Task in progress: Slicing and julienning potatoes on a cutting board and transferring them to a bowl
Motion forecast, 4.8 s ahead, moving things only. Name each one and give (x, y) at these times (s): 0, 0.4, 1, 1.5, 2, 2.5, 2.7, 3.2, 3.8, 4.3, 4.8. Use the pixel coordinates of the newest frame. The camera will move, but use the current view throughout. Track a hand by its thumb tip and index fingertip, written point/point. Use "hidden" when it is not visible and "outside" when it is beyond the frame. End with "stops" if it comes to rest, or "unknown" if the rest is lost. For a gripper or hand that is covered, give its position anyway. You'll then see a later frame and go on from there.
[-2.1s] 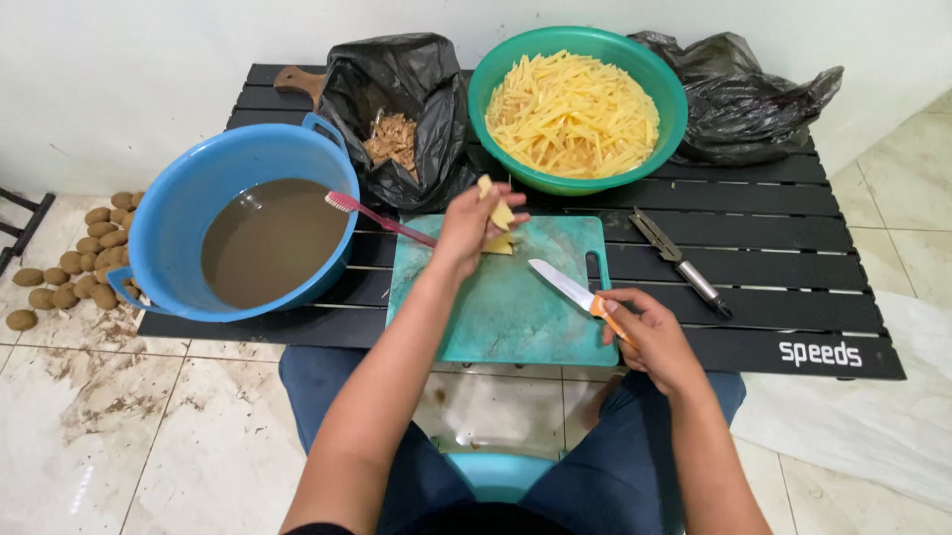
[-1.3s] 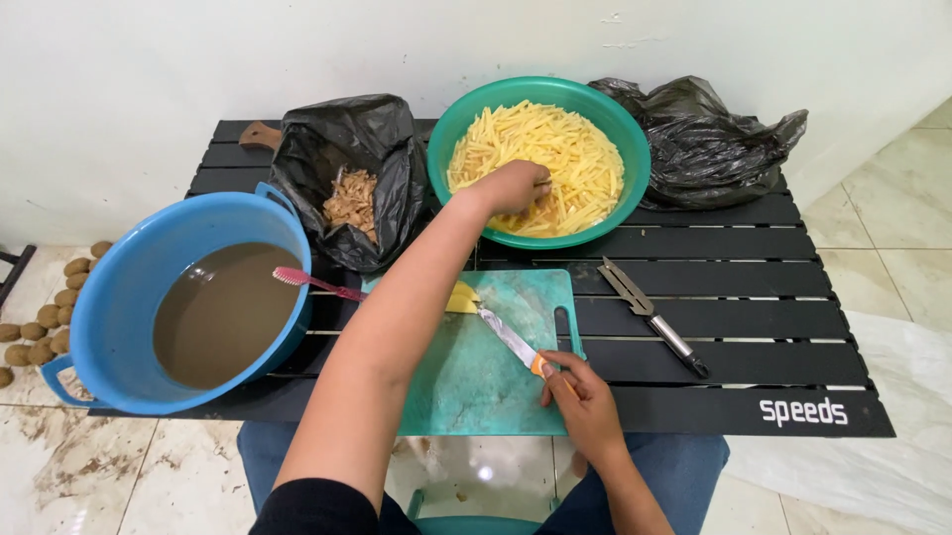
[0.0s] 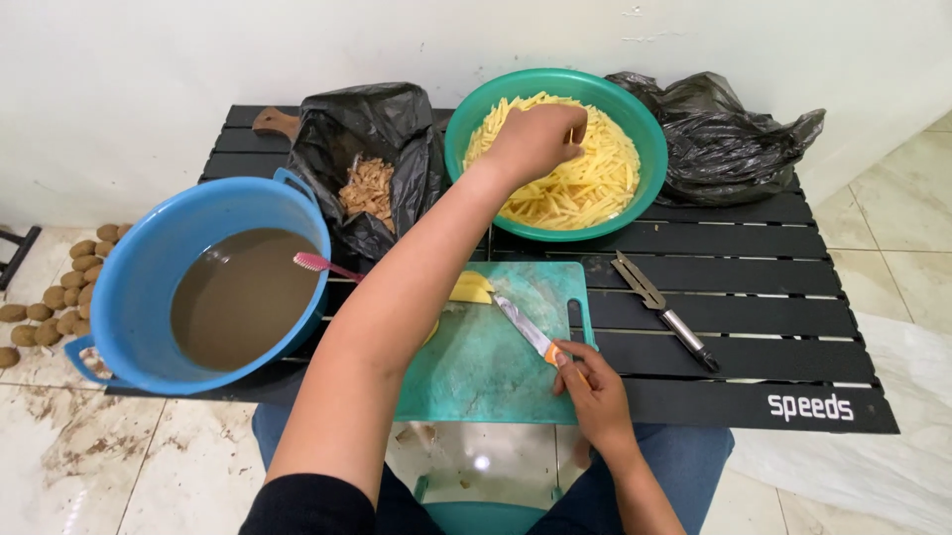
orange-handled knife: (538, 340) (545, 339) (550, 339) (553, 342) (556, 338) (558, 336) (549, 342) (554, 336) (540, 336) (562, 373) (562, 344)
large potato slice: hidden hidden (481, 292) (468, 274) (481, 282) (512, 324) (512, 324) (529, 334) stops
left hand: (579, 149)/(569, 145) (518, 210)/(510, 214) (480, 310)/(473, 289) (474, 291)/(465, 276) (489, 302)/(486, 274) (500, 341)/(493, 313) (511, 350)/(500, 315) (530, 354)/(519, 328) (533, 354)/(520, 324) (532, 355)/(519, 326) (524, 344)/(518, 326)
right hand: (563, 359)/(552, 344) (567, 356)/(559, 342) (569, 357)/(564, 341) (572, 360)/(565, 345) (575, 359)/(570, 345) (570, 357)/(569, 339) (552, 360)/(552, 337) (564, 348)/(556, 329) (554, 349)/(540, 331) (581, 392)/(568, 376) (575, 357)/(569, 338)

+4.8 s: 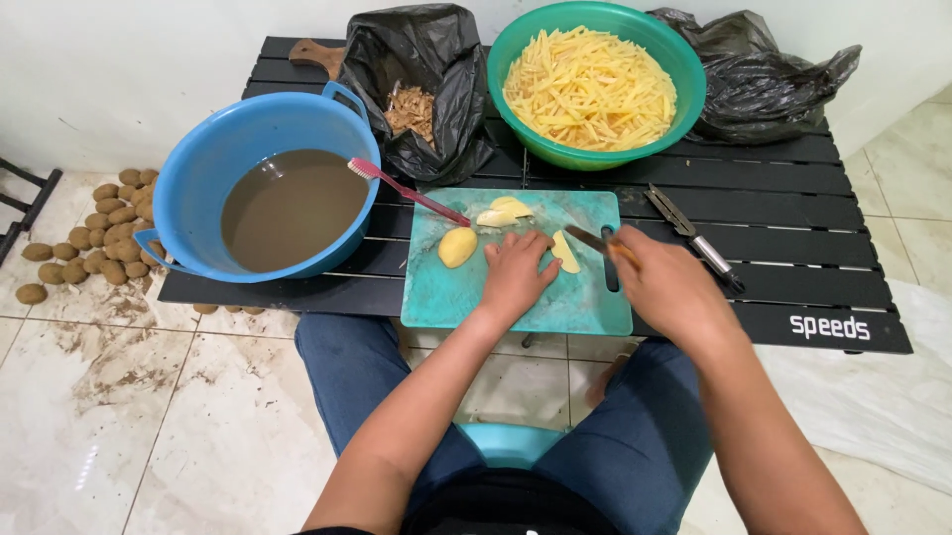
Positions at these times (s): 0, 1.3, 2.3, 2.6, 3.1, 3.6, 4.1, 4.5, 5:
orange-handled knife: (604, 247) (597, 277) (576, 242) (577, 240) (588, 266) (613, 301) (579, 252) (587, 274) (607, 287)
right hand: (618, 256)/(609, 244) (619, 296)/(606, 278) (591, 256)/(576, 243) (591, 247)/(578, 233) (608, 277)/(594, 265) (633, 319)/(622, 297) (592, 270)/(582, 253) (603, 292)/(590, 272) (631, 304)/(619, 288)

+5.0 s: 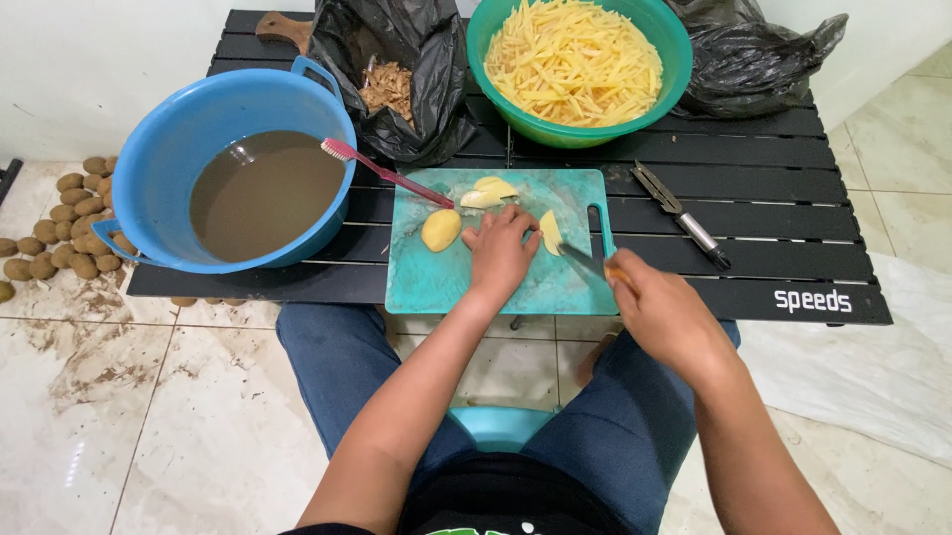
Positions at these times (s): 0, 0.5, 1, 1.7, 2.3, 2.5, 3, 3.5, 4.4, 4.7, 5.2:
orange-handled knife: (595, 266) (565, 236) (578, 263) (587, 276) (620, 254) (609, 260) (589, 257) (574, 261) (586, 246) (574, 243) (577, 243)
large potato slice: (550, 232) (551, 234) (551, 230) (553, 229) (553, 231) (553, 231) (535, 234) (530, 236) (514, 214) (519, 219) (521, 233)
left hand: (540, 236)/(533, 234) (540, 235)/(532, 234) (540, 236)/(531, 236) (546, 245)/(532, 236) (536, 241)/(537, 236) (532, 241)/(536, 235) (524, 235)/(530, 218) (513, 236)/(510, 210) (503, 225)/(510, 223) (508, 227)/(503, 229) (521, 248)/(514, 224)
right hand: (619, 282)/(607, 267) (579, 254)/(568, 239) (593, 283)/(584, 263) (601, 296)/(592, 278) (642, 259)/(636, 253) (629, 264)/(624, 258) (608, 262)/(603, 253) (592, 264)/(585, 256) (607, 255)/(601, 244) (591, 254)/(585, 244) (594, 255)/(588, 244)

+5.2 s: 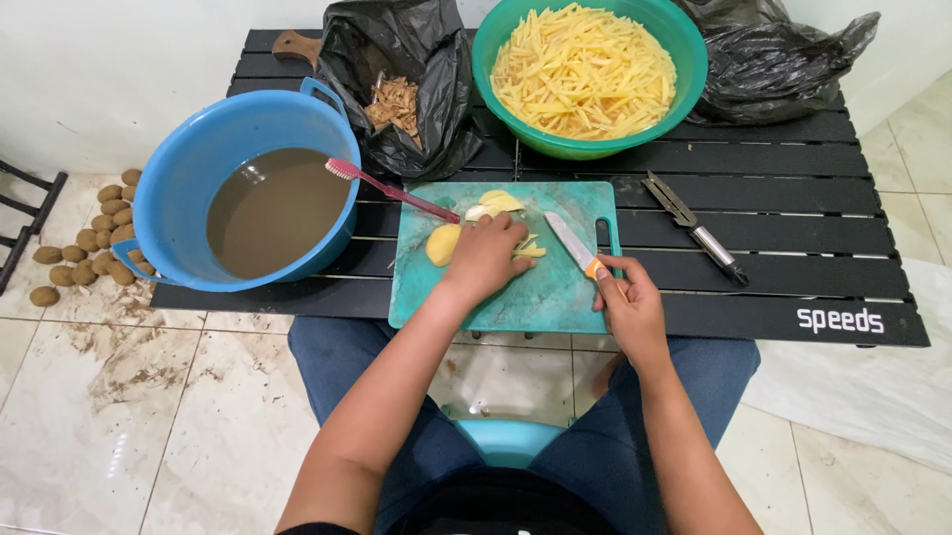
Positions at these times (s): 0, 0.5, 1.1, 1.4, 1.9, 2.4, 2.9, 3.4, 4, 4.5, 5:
left hand: (528, 263)/(521, 239) (528, 243)/(518, 240) (527, 264)/(515, 252) (523, 270)/(513, 247) (521, 264)/(517, 247) (528, 268)/(524, 257) (538, 246)/(523, 244) (597, 55)/(580, 73) (597, 139)/(604, 49) (563, 80)/(578, 22) (594, 12)/outside

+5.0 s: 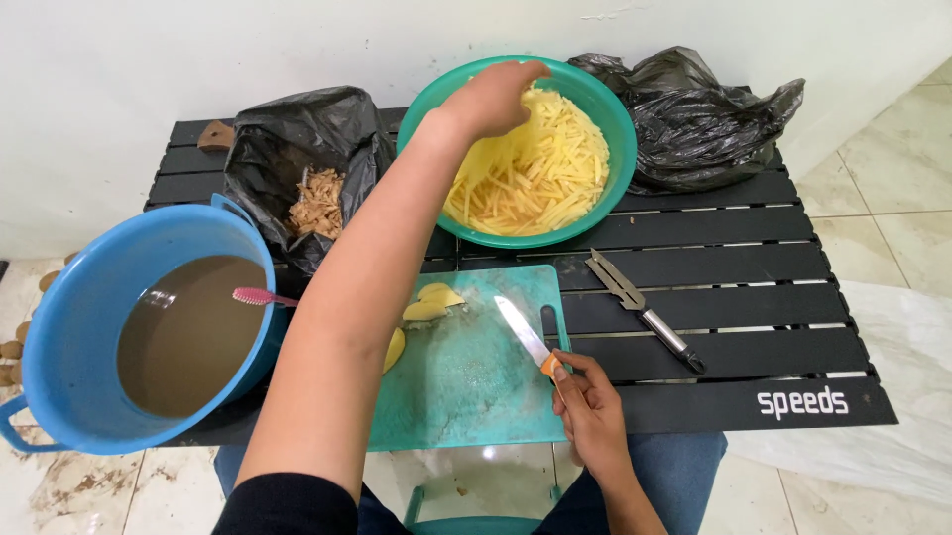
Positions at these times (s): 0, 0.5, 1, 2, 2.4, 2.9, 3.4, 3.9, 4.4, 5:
orange-handled knife: (540, 352) (540, 351) (541, 352) (540, 354) (538, 352) (537, 351) (552, 350) (530, 363) (515, 365) (520, 397)
small potato slice: (422, 311) (422, 311) (422, 311) (422, 311) (422, 311) (434, 301) (492, 364) (504, 358) stops
left hand: (513, 106)/(548, 72) (541, 227)/(553, 152) (505, 181)/(544, 147) (485, 182)/(497, 159) (476, 182)/(477, 174) (432, 312)/(431, 275) (470, 367)/(489, 341) (515, 379)/(499, 354) (501, 375)/(494, 353) (504, 374)/(494, 353)
right hand: (560, 373)/(550, 356) (561, 374)/(550, 356) (560, 371)/(550, 356) (559, 371)/(550, 356) (559, 370)/(550, 352) (558, 370)/(552, 353) (572, 371)/(568, 355) (547, 380)/(539, 356) (526, 384)/(520, 365) (539, 421)/(533, 388)

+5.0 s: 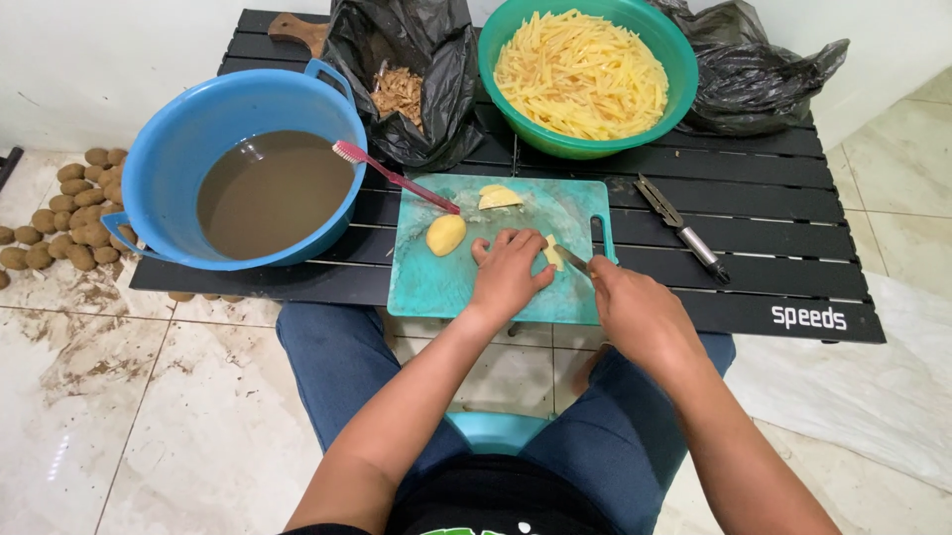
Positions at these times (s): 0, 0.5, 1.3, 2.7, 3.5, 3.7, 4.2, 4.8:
orange-handled knife: (582, 266) (604, 299) (580, 252) (602, 292) (571, 250) (571, 251) (576, 262) (604, 298)
right hand: (600, 282)/(591, 264) (627, 320)/(615, 295) (600, 267)/(591, 246) (624, 318)/(612, 296) (586, 266)/(576, 253) (587, 268)/(580, 250) (595, 282)/(582, 268) (629, 314)/(618, 299)

